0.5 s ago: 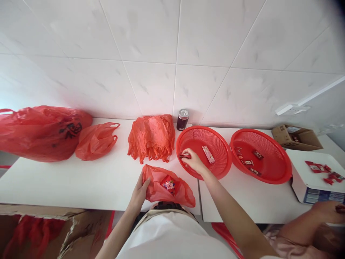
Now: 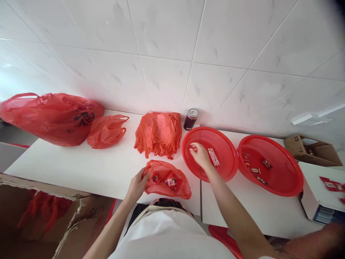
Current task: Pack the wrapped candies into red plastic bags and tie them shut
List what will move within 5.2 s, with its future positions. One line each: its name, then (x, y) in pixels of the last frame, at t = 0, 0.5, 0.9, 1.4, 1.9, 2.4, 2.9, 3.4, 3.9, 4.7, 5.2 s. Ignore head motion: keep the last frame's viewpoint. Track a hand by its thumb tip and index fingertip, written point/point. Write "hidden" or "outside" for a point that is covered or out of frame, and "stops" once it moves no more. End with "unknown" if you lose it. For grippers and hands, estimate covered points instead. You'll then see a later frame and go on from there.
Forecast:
red plastic bag: (167, 180) (164, 183) (159, 183) (154, 184) (147, 185) (148, 186) (142, 181) (140, 172) (121, 182) (133, 167) (135, 170)
long pink and white wrapped candy: (213, 157) (201, 149) (155, 179) hidden hidden hidden hidden hidden hidden hidden hidden
left hand: (150, 172)/(151, 168) (142, 176)/(142, 177) (141, 172)/(143, 175) (123, 174)/(122, 178) (146, 173)/(149, 158) (152, 155)/(154, 163) (148, 158)/(151, 168) (147, 174)/(150, 176) (134, 171)/(143, 167) (132, 172)/(135, 169) (128, 175)/(131, 169)
right hand: (192, 150)/(190, 145) (200, 154)/(199, 153) (171, 180)/(162, 174) (183, 184)/(184, 181) (173, 167)/(164, 168) (160, 164)/(159, 163) (154, 165)/(154, 165) (152, 163)/(147, 160) (139, 168)/(143, 174) (142, 177)/(151, 167) (156, 171)/(158, 169)

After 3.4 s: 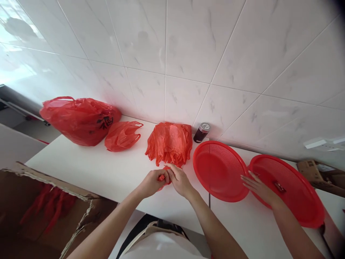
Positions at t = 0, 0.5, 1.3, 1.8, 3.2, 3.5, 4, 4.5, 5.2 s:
red plastic bag: (164, 177) (151, 187) (151, 174) (152, 177) (159, 189) (157, 184) (157, 185) (103, 159) (91, 161)
red plastic bag: hidden hidden hidden hidden hidden hidden hidden (174, 150) (157, 159)
left hand: (163, 180)/(167, 184) (150, 176)/(158, 173) (143, 177)/(146, 174) (138, 181)/(141, 175) (151, 190)/(149, 196) (143, 185)/(140, 196) (153, 187)/(155, 182) (104, 165)/(100, 160) unknown
right hand: (170, 170)/(164, 166) (157, 173)/(158, 180) (152, 184)/(161, 175) (166, 180)/(167, 178) (177, 178)/(174, 181) (175, 173)/(172, 176) (172, 173)/(169, 176) (180, 157)/(181, 157) (152, 170)/(150, 161)

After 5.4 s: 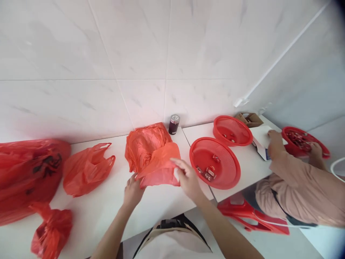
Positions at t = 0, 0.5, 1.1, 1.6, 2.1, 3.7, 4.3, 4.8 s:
red plastic bag: (160, 168) (169, 181) (181, 204) (190, 195) (186, 183) (179, 185) (181, 185) (174, 191)
bunch of red-brown wrapped candies: (209, 173) (209, 173) (209, 173) (205, 172) (212, 168) (167, 189) stops
red wrapped candy: (216, 158) (216, 158) (216, 158) (216, 158) (216, 158) (214, 158) (207, 157) (179, 188)
left hand: (144, 188)/(146, 179) (155, 186)/(156, 184) (160, 198)/(159, 185) (161, 180)/(164, 180) (164, 181)/(166, 179) (160, 184)/(155, 183) (160, 183)/(157, 184) (157, 187)/(155, 189)
right hand: (177, 170)/(172, 162) (192, 177)/(188, 171) (204, 166)/(198, 160) (207, 171)/(208, 170) (209, 165)/(212, 165) (209, 162)/(209, 157) (207, 155)/(207, 155) (193, 180)/(184, 175)

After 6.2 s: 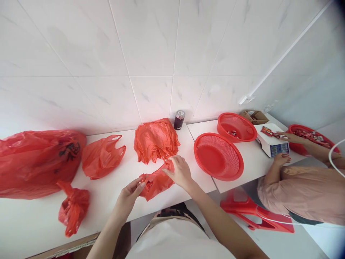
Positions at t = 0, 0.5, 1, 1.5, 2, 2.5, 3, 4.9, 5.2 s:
red plastic bag: (158, 181) (151, 177) (151, 205) (150, 196) (159, 192) (153, 189) (163, 178) (169, 186) (166, 186)
left hand: (146, 183)/(149, 180) (116, 179)/(121, 181) (162, 184)/(163, 184) (154, 181)/(160, 189) (146, 181)/(153, 174) unknown
right hand: (166, 169)/(169, 162) (180, 156)/(179, 156) (152, 189)/(149, 185) (161, 191)/(161, 190) (155, 176)/(149, 174) (164, 171)/(170, 174) (173, 166)/(177, 167) (172, 184)/(171, 174) (173, 175)/(174, 173)

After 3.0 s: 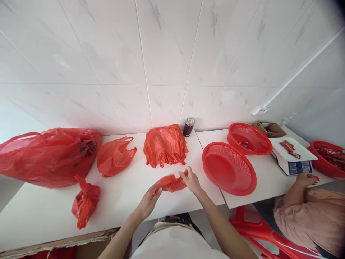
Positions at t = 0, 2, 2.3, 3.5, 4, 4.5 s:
red plastic bag: (86, 202) (86, 202) (86, 202) (86, 202) (82, 204) (81, 214)
red plastic bag: (170, 183) (174, 195) (172, 194) (128, 194) (105, 197) (97, 201)
left hand: (161, 188)/(166, 188) (172, 184)/(172, 187) (164, 183)/(168, 184) (126, 189)/(125, 190) (99, 200)/(91, 196) (83, 208)/(78, 202)
right hand: (181, 172)/(185, 173) (178, 191)/(178, 181) (180, 181)/(181, 179) (185, 183)/(186, 183) (182, 188)/(183, 187) (184, 192)/(184, 193)

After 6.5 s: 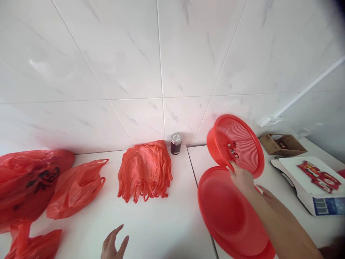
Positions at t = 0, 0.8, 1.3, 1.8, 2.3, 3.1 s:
red plastic bag: hidden (138, 174) (126, 179) (121, 228) (107, 256) (149, 249)
red plastic basket: (236, 214) (204, 219) (202, 218) (197, 223) stops
left hand: (126, 236)/(123, 227) (134, 190)/(132, 185) (112, 185)/(114, 180) (99, 258)/(115, 228) (71, 256)/(90, 233) (124, 233)/(141, 215)
right hand: (231, 168)/(230, 161) (185, 240)/(184, 225) (182, 236)/(179, 221) (121, 234)/(117, 237) (144, 258)/(136, 235) outside/(161, 249)

